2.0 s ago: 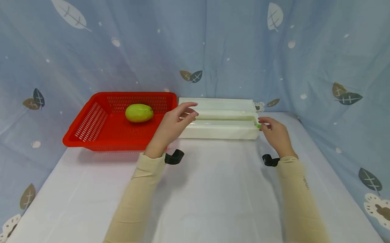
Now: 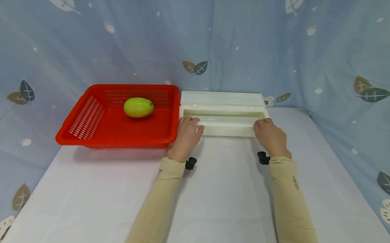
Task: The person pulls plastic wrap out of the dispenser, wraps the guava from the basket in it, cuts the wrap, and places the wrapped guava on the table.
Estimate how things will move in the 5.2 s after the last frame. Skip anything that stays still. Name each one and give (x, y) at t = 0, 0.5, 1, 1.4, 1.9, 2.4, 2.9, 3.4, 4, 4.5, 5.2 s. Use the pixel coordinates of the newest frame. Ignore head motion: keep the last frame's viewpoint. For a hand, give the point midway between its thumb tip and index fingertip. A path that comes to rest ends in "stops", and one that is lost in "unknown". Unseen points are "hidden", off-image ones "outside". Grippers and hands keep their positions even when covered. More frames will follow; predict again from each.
left hand: (199, 124) (199, 124) (199, 122) (197, 121) (196, 120) (196, 119) (197, 119) (197, 119) (196, 118) (200, 116) (193, 113)
right hand: (256, 124) (257, 123) (260, 120) (262, 118) (263, 115) (265, 114) (267, 112) (268, 112) (268, 114) (267, 116) (270, 113)

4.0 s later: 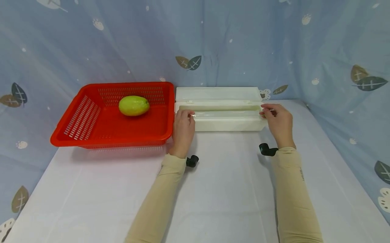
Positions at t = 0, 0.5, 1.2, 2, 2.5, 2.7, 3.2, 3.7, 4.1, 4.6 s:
left hand: (191, 114) (195, 112) (187, 110) (182, 109) (179, 109) (180, 109) (182, 106) (182, 103) stops
right hand: (264, 108) (263, 110) (266, 107) (267, 104) (267, 104) (268, 104) (273, 102) (278, 99) (282, 98) (284, 97)

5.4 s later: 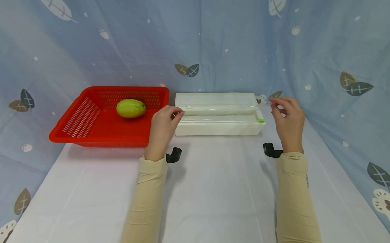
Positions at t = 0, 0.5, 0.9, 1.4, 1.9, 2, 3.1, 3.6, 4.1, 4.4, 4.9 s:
left hand: (181, 113) (180, 119) (178, 114) (172, 111) (171, 108) (172, 107) (171, 105) (169, 104) stops
right hand: (273, 101) (273, 103) (274, 103) (274, 102) (275, 102) (276, 102) (275, 102) (279, 100) (283, 98) (284, 97) (286, 97)

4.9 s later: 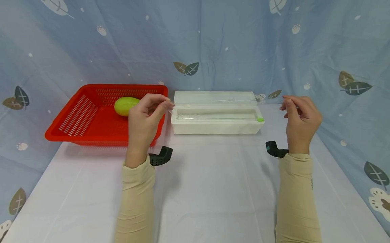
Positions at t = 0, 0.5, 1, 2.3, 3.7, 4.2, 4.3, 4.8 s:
left hand: (167, 101) (165, 99) (163, 97) (157, 100) (155, 100) (155, 100) (153, 100) (145, 98)
right hand: (287, 97) (290, 96) (292, 94) (301, 96) (308, 96) (310, 96) (310, 96) (318, 100)

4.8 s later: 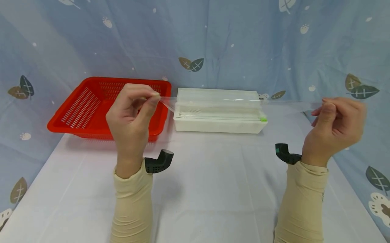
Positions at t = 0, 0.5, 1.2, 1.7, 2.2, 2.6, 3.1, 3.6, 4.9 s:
clear plastic wrap: (230, 107) (231, 106) (233, 110) (234, 115) (232, 125) (231, 139) (228, 160) (226, 167) (221, 170)
left hand: (153, 93) (152, 92) (149, 100) (151, 107) (156, 128) (162, 155) (174, 204) (176, 213) (169, 224)
right hand: (327, 101) (327, 98) (338, 103) (341, 107) unknown

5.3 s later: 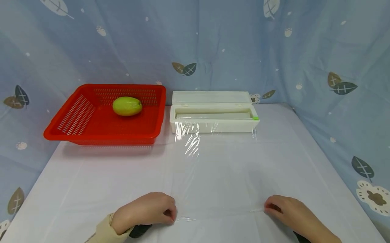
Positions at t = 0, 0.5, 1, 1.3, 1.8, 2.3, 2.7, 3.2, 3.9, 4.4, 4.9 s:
left hand: (169, 226) (170, 225) (169, 226) (170, 225) (170, 225) (171, 225) (171, 223) (165, 212) (163, 221) (166, 219) (161, 209)
right hand: (265, 213) (265, 214) (266, 216) (267, 215) (267, 214) (268, 203) (263, 209) (264, 211) (257, 209) (253, 202) (257, 208)

